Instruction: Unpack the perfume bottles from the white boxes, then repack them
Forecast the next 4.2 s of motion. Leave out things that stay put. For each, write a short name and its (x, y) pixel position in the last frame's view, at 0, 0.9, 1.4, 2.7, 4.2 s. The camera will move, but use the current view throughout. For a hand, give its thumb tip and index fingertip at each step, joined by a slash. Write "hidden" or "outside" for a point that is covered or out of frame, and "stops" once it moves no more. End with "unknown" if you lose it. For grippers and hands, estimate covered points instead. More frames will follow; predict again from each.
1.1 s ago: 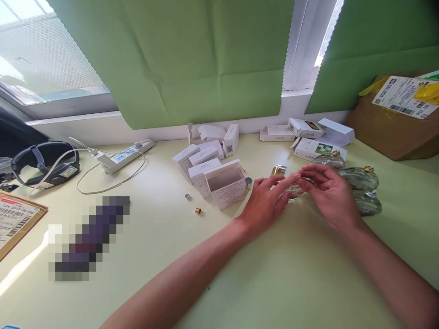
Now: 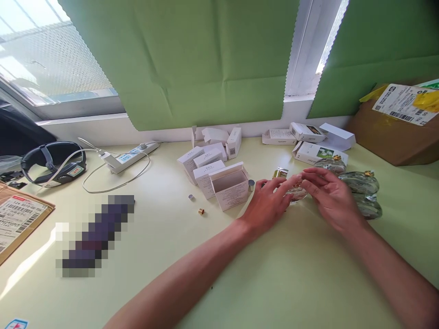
small gold perfume cap: hidden hidden hidden (291, 175) (286, 183)
left hand: (291, 195)/(300, 178) (291, 195)/(301, 179) (282, 202)/(285, 185) (291, 181)/(292, 174) (288, 191)/(288, 181)
right hand: (303, 182)/(305, 172) (301, 179)/(298, 176) (301, 179)/(297, 177) (287, 199)/(285, 184) (288, 196)/(287, 180)

